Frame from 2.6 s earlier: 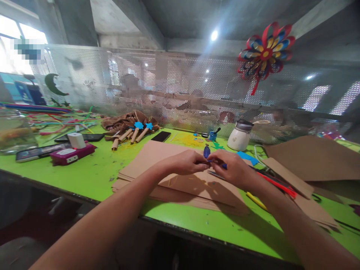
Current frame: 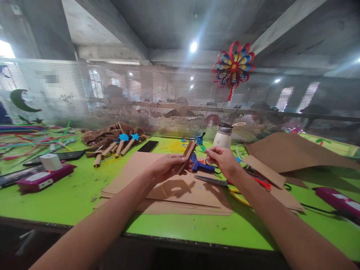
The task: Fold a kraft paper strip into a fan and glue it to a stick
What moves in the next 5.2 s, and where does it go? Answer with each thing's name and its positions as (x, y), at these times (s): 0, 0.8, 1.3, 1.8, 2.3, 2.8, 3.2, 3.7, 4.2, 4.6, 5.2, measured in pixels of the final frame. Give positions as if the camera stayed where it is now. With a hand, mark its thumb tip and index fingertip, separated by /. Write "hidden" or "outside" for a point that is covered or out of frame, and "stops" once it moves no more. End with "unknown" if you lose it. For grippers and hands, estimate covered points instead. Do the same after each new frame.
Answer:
folded kraft paper strip with yellow loop: (187, 156) (182, 155) (183, 157) (184, 158) (188, 158) (186, 159) (186, 159) (182, 158) (181, 156) (177, 153) (176, 157)
left hand: (187, 160)/(191, 163) (185, 158)/(187, 161) (185, 158)/(187, 163) (187, 159)/(188, 163) (188, 160)/(190, 163) (188, 162)/(189, 167) (189, 163)/(190, 167) (186, 160)/(187, 164) (184, 159)/(184, 162) (181, 156)/(182, 158) (179, 157)/(180, 161)
right hand: (205, 151)/(206, 155) (201, 156)/(197, 160) (203, 157)/(196, 154) (202, 157)/(201, 158) (202, 162)/(204, 171) (198, 165)/(202, 173) (199, 160)/(202, 170) (266, 221)/(265, 234) (298, 202)/(275, 188) (274, 199)/(261, 192) (200, 141)/(201, 143)

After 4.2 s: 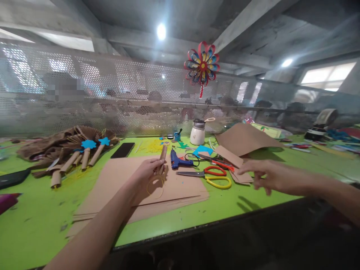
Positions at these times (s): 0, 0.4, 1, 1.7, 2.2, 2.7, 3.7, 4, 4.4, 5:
folded kraft paper strip with yellow loop: (162, 159) (158, 157) (157, 161) (157, 161) (156, 161) (157, 165) (160, 171) (161, 170) (162, 170) (159, 169)
length of yellow string: hidden hidden hidden (168, 143) (168, 125) (149, 141) (161, 178) (164, 178) (160, 176) (159, 186)
right hand: (250, 182)/(237, 174) (237, 183)/(229, 178) (178, 140)/(180, 142) (167, 138)/(167, 139) (172, 111)/(175, 112) (153, 131)/(156, 133) (161, 179)/(161, 185) (181, 153)/(180, 154) (162, 184)/(161, 190) (165, 206)/(165, 214)

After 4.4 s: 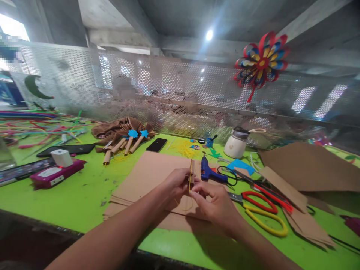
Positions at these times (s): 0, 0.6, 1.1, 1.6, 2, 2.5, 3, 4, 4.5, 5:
folded kraft paper strip with yellow loop: (192, 175) (189, 173) (190, 170) (202, 174) (205, 178) (205, 180) (210, 171) (206, 179) (207, 172) (206, 173)
length of yellow string: (190, 182) (187, 192) (183, 206) (183, 208) (183, 211) (188, 217) (190, 213) (206, 204) (215, 180) (217, 180)
left hand: (194, 175)/(196, 176) (191, 171)/(194, 172) (192, 169)/(195, 171) (204, 173)/(209, 178) (207, 177)/(213, 183) (209, 169)/(217, 181) (200, 165)/(214, 176) (212, 179)/(214, 184) (209, 177)/(209, 180) (208, 175)/(211, 180)
right hand: (193, 194)/(190, 200) (192, 220)/(189, 230) (214, 173)/(211, 175) (211, 158)/(207, 165) (213, 163)/(210, 167) (212, 165)/(213, 170) (220, 158)/(221, 162) (213, 166)/(213, 171) (225, 155)/(222, 161) (216, 168)/(213, 170)

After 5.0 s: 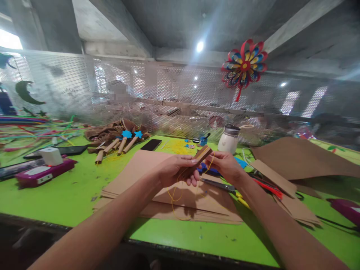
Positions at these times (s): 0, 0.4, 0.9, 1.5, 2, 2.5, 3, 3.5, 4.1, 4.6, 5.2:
folded kraft paper strip with yellow loop: (196, 162) (191, 155) (180, 152) (180, 154) stops
length of yellow string: (207, 168) (187, 184) (175, 189) (173, 218) (175, 222) stops
blue hot glue gun: (208, 169) (208, 169) (208, 169) (201, 166) (202, 163) (215, 145) (208, 152) (208, 151) (214, 148) (214, 148) (211, 151)
left hand: (198, 163)/(201, 168) (196, 157)/(199, 161) (182, 152)/(186, 154) (183, 154)/(185, 157) (183, 155)/(186, 157) (182, 157)/(185, 158) stops
right hand: (206, 157)/(204, 160) (192, 170)/(190, 180) (183, 197)/(188, 206) (210, 168)/(206, 166) (207, 170)/(202, 162) (216, 150)/(211, 151) (209, 155)/(201, 161) (209, 154)/(203, 160) (212, 150)/(209, 157) (212, 151)/(210, 158) (211, 154)/(210, 163)

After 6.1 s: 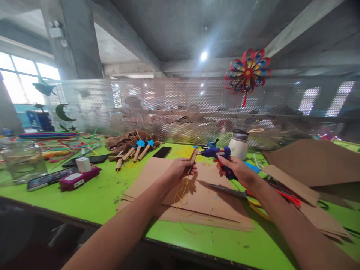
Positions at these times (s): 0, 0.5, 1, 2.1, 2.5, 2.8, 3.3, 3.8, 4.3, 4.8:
right hand: (219, 158)/(221, 168) (222, 155)/(222, 162) (221, 157)/(219, 164) (222, 155)/(221, 160) (223, 155)/(220, 158) (223, 156)/(220, 160) (222, 156)/(218, 162) (223, 155)/(220, 159) (221, 158)/(217, 164) (218, 160)/(215, 168)

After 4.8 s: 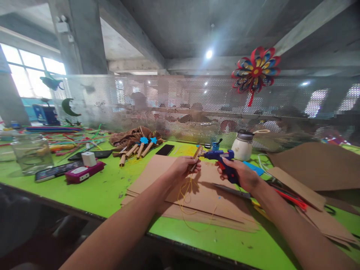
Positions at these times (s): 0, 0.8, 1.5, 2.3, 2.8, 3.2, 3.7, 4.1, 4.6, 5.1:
folded kraft paper strip with yellow loop: (196, 158) (195, 158) (197, 158) (198, 159) (202, 164) (206, 170) (204, 172) (203, 174) (203, 177) (203, 177)
blue hot glue gun: (222, 158) (221, 159) (232, 152) (217, 168) (217, 173) stops
left hand: (197, 162)/(200, 162) (195, 162)/(200, 161) (196, 164)/(201, 161) (197, 166)/(202, 164) (199, 170)/(206, 171) (201, 175)/(207, 179) (201, 176)/(206, 180) (200, 177)/(204, 183) (205, 175)/(206, 184) (205, 175)/(205, 183)
right hand: (223, 160)/(219, 167) (222, 160)/(218, 167) (232, 153)/(229, 156) (221, 174)/(219, 171) (218, 163)/(216, 154) (216, 171)/(210, 164) (213, 166)/(210, 165) (213, 172)/(210, 170) (212, 176)/(210, 174) (214, 177)/(210, 176)

